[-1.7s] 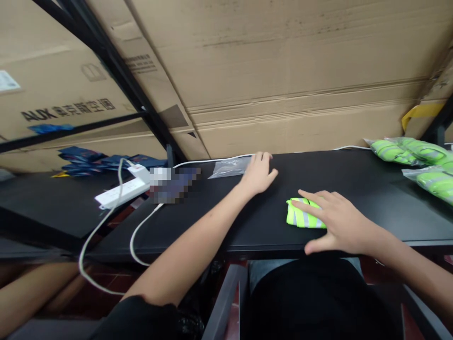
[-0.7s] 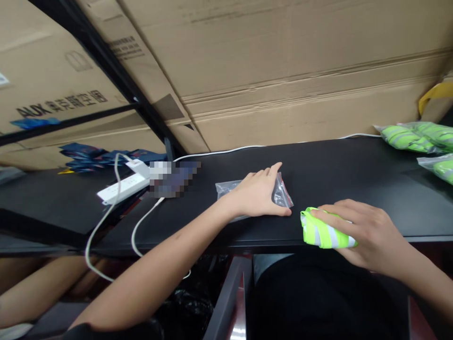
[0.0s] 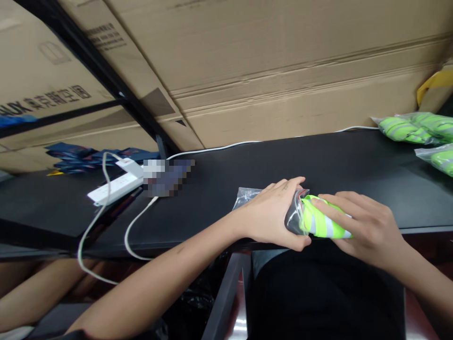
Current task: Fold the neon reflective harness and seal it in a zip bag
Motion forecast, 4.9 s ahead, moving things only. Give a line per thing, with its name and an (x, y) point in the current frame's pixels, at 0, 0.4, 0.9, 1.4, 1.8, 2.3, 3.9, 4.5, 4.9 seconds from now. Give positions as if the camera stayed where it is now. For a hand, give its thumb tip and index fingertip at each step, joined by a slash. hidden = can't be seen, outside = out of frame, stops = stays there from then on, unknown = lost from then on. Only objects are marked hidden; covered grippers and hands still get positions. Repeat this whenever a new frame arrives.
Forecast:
folded neon reflective harness: (326, 218) (321, 216) (308, 200) (322, 218) (330, 234) (331, 208) (280, 163) (282, 173) (284, 176)
clear zip bag: (269, 208) (270, 208) (270, 200) (267, 208) (268, 214) (277, 208) (277, 155) (279, 167) (280, 170)
left hand: (308, 241)/(309, 181) (314, 246)/(312, 186) (322, 228)/(299, 178) (314, 249)/(312, 204) (307, 238)/(312, 211) (323, 230)/(324, 188) (292, 133)/(288, 122) (298, 142)/(296, 137) (305, 148)/(302, 142)
right hand: (335, 220)/(315, 204) (325, 216)/(319, 205) (302, 215)/(308, 195) (338, 238)/(315, 211) (353, 243)/(326, 228) (332, 216)/(321, 194) (271, 98)/(278, 123) (277, 132)/(274, 137) (284, 139)/(283, 144)

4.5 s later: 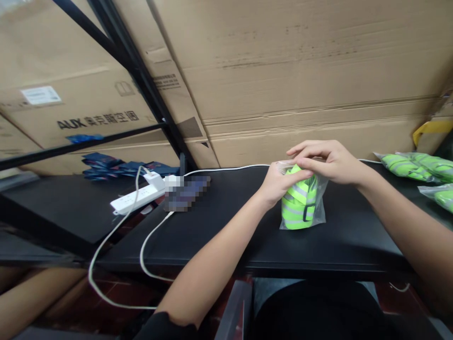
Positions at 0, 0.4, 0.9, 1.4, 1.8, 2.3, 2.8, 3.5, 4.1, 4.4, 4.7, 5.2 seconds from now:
left hand: (314, 173)/(312, 168) (322, 179)/(317, 173) (317, 173)/(318, 169) (311, 166)/(313, 166) (306, 164)/(304, 164) (304, 162)/(300, 163) (302, 164)/(300, 161) (306, 165)/(303, 162) (314, 172)/(309, 165) (313, 172)/(308, 165) (315, 174)/(311, 166) (309, 167)/(306, 167)
right hand: (298, 165)/(294, 168) (305, 171)/(303, 175) (316, 158)/(307, 179) (318, 168)/(321, 172) (319, 165)/(320, 166) (319, 163)/(323, 168) (322, 159)/(327, 164) (316, 165)/(312, 160) (320, 175)/(313, 170) (317, 176)/(305, 166) (318, 179)/(308, 174) (322, 167)/(318, 153)

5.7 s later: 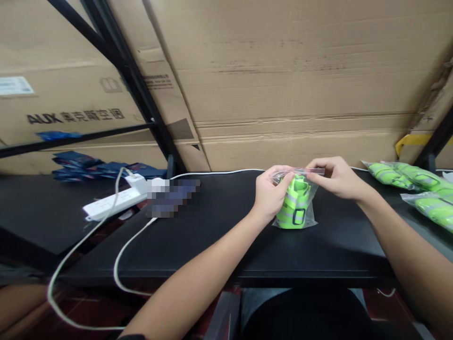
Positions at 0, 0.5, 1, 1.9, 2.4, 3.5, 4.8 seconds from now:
folded neon reflective harness: (294, 203) (295, 205) (297, 206) (303, 208) (305, 207) (309, 210) (304, 206)
clear zip bag: (296, 199) (297, 201) (300, 202) (304, 204) (305, 203) (310, 207) (306, 205)
left hand: (298, 173)/(294, 171) (300, 173)/(297, 172) (300, 174)/(298, 173) (302, 174)/(297, 177) (297, 176)/(293, 173) (304, 178)/(300, 178) (297, 174)/(290, 168)
right hand: (305, 176)/(306, 179) (309, 176)/(311, 177) (307, 176)/(309, 177) (309, 177)/(310, 178) (310, 176)/(311, 179) (307, 180)/(308, 181) (301, 172)/(326, 180)

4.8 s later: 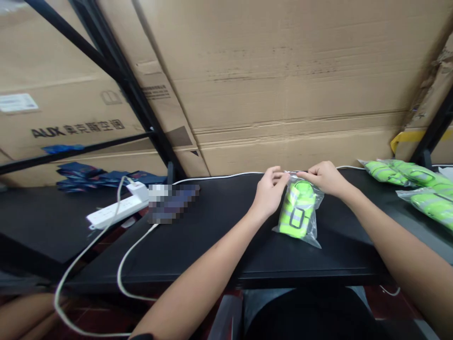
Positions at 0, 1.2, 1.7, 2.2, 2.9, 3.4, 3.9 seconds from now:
folded neon reflective harness: (297, 208) (226, 179) (211, 179) stops
clear zip bag: (299, 207) (227, 179) (212, 179) stops
bagged neon harness: (430, 204) (430, 204) (346, 193) (308, 188) (300, 184) (299, 183) (303, 182)
left hand: (292, 176)/(286, 171) (241, 178)/(238, 177) (227, 181)/(227, 176) (270, 174)/(269, 186) (294, 184)/(292, 190) (300, 178)/(294, 184) (298, 183)/(289, 179)

